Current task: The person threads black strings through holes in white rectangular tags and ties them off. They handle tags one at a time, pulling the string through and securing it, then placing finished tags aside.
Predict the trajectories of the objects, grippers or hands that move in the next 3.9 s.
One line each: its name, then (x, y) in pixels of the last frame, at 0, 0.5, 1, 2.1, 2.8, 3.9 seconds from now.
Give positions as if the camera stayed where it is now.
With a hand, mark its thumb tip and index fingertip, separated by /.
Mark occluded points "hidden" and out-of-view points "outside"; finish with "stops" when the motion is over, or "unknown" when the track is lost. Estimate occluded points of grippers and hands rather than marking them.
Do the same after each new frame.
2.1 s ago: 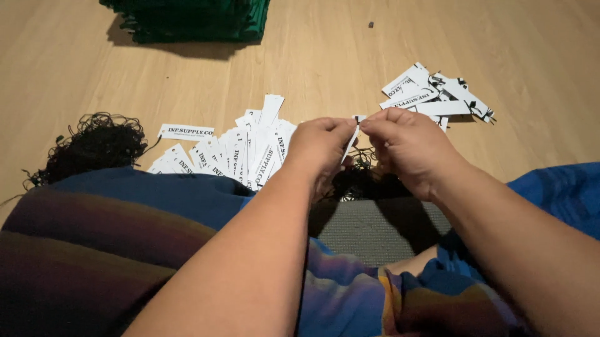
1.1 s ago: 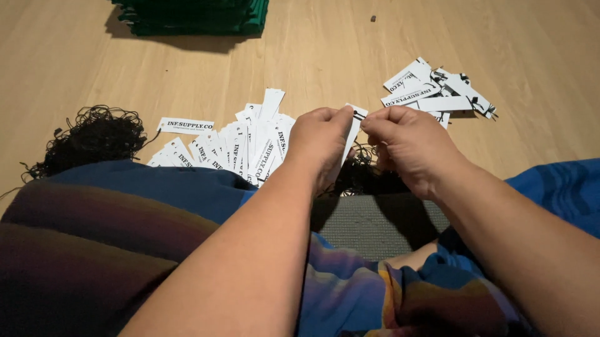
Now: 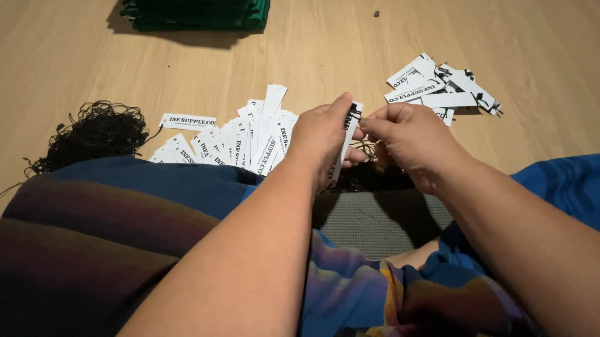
white printed tag: (346, 140) (342, 133) (338, 126) (449, 73) stops
black string: (355, 114) (372, 114) (332, 89) (472, 78) stops
black string: hidden hidden hidden (371, 145) (378, 120) (363, 152)
left hand: (348, 98)/(358, 119) (365, 120)/(363, 136) (320, 97)/(334, 101) (374, 133)/(371, 137) (375, 124)/(371, 121) (282, 147)/(268, 138)
right hand: (360, 125)/(363, 130) (379, 110)/(377, 114) (345, 154)/(354, 163) (373, 133)/(370, 141) (355, 143)/(348, 120) (362, 165)/(359, 155)

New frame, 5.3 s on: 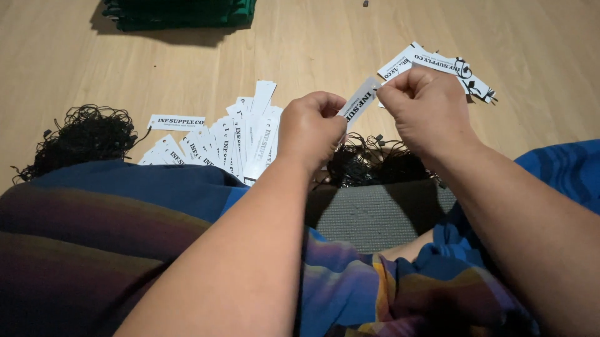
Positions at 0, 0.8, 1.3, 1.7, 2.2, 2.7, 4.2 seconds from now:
white printed tag: (357, 103) (356, 122) (346, 141) (339, 139) (348, 115) (325, 130) (347, 112)
black string: (377, 90) (369, 106) (364, 117) (359, 124) (361, 138) (392, 77) (358, 112)
left hand: (336, 128)/(347, 111) (355, 137)/(365, 130) (361, 122)/(365, 118) (357, 121)/(358, 116) (354, 125)/(359, 118) (334, 111)/(336, 100) (346, 117)/(352, 128)
right hand: (386, 93)/(382, 95) (359, 122)/(367, 123) (365, 98)/(370, 101) (356, 110)/(359, 109) (351, 109)/(353, 110) (454, 55)/(454, 61) (370, 128)/(368, 128)

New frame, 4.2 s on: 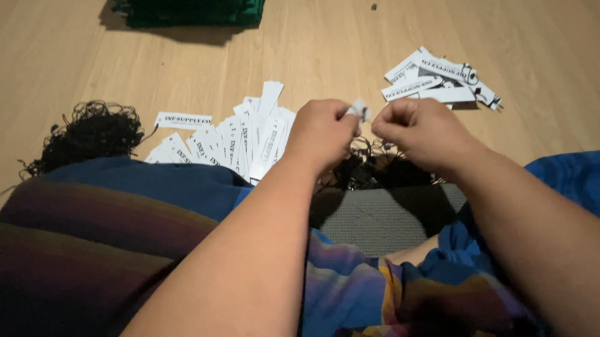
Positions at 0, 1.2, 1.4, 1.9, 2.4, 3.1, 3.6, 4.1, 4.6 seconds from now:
white printed tag: (354, 114) (350, 123) (363, 135) (350, 112) (340, 125) (453, 80) stops
black string: (365, 114) (354, 126) (367, 128) (364, 101) (345, 92) (473, 89) stops
black string: hidden hidden hidden hidden hidden hidden (374, 158) (368, 109) (377, 105)
left hand: (354, 119)/(359, 130) (346, 126)/(348, 127) (360, 136)/(364, 135) (359, 99)/(356, 109) (331, 95)/(346, 104) (274, 149)/(265, 138) (263, 155)/(265, 148) (271, 155)/(277, 157) (262, 129)/(257, 125)
right hand: (377, 130)/(375, 131) (362, 127)/(362, 127) (373, 114)/(373, 112) (379, 106)/(375, 105) (336, 152)/(342, 160) (380, 168)/(382, 167) (374, 161)/(382, 166) (377, 116)/(375, 110) (387, 103)/(384, 99)

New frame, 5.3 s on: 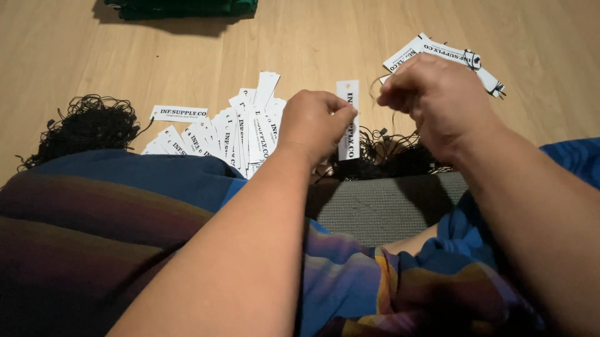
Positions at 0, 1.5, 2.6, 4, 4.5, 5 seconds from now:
white printed tag: (348, 120) (346, 110) (339, 118) (354, 112) (319, 125) (341, 138)
black string: (377, 89) (363, 87) (377, 84) (357, 96) (354, 114) (357, 92)
left hand: (351, 111)/(349, 116) (346, 98)/(352, 84) (345, 100)/(356, 92) (347, 93)/(349, 98) (320, 113)/(319, 103) (373, 98)/(365, 104)
right hand: (392, 82)/(390, 85) (378, 89)/(376, 100) (377, 79)/(379, 84) (353, 108)/(358, 110) (390, 69)/(400, 79) (359, 102)/(358, 100)

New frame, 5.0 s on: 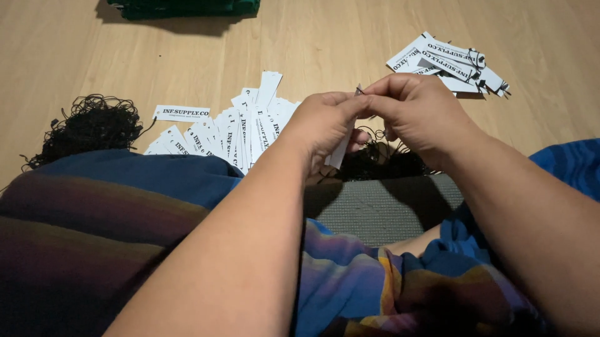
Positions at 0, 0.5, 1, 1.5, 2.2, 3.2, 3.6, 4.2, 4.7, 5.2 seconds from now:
white printed tag: (343, 139) (341, 123) (346, 124) (358, 128) (358, 123) (348, 119) (357, 127) (350, 118) (352, 141) (343, 131)
left hand: (376, 98)/(368, 104) (349, 96)/(348, 98) (354, 96)/(351, 98) (369, 99)/(373, 114) (376, 107)/(376, 125) (348, 103)/(357, 98) (371, 94)/(371, 100) (352, 94)/(361, 93) (359, 83)/(376, 100) (366, 106)/(364, 113)
right hand: (362, 102)/(361, 100) (365, 109)/(363, 110) (366, 101)/(364, 96) (368, 95)/(369, 101) (369, 93)/(370, 91) (369, 97)/(372, 97) (362, 91)/(365, 92) (366, 93)/(373, 93) (350, 100)/(356, 108) (373, 95)/(375, 98)

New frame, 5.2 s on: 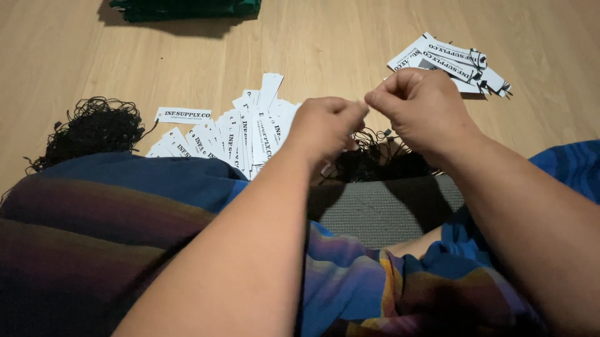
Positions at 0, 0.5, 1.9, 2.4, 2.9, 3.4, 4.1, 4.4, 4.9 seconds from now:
white printed tag: (344, 132) (336, 122) (352, 158) (354, 140) (354, 126) (425, 56) (449, 39) stops
white printed tag: hidden hidden hidden hidden hidden hidden (304, 113) (298, 104) (354, 98)
black string: (365, 103) (332, 86) (364, 121) (346, 99) (341, 94) (453, 27) (473, 40) stops
black string: hidden hidden hidden hidden hidden hidden hidden (365, 146) (351, 128)
left hand: (367, 107)/(365, 114) (329, 87)/(340, 85) (354, 116)/(357, 114) (331, 98)/(335, 101) (324, 103)/(329, 107) (296, 138)/(285, 129) (283, 138)/(285, 139) (282, 132)/(283, 140) (335, 115)/(336, 99)
right hand: (374, 96)/(376, 99) (354, 119)/(358, 133) (363, 119)/(376, 126) (364, 125)/(371, 128) (360, 130)/(362, 134) (386, 132)/(386, 135) (371, 170)/(375, 170) (367, 154)/(368, 155) (364, 132)/(362, 132)

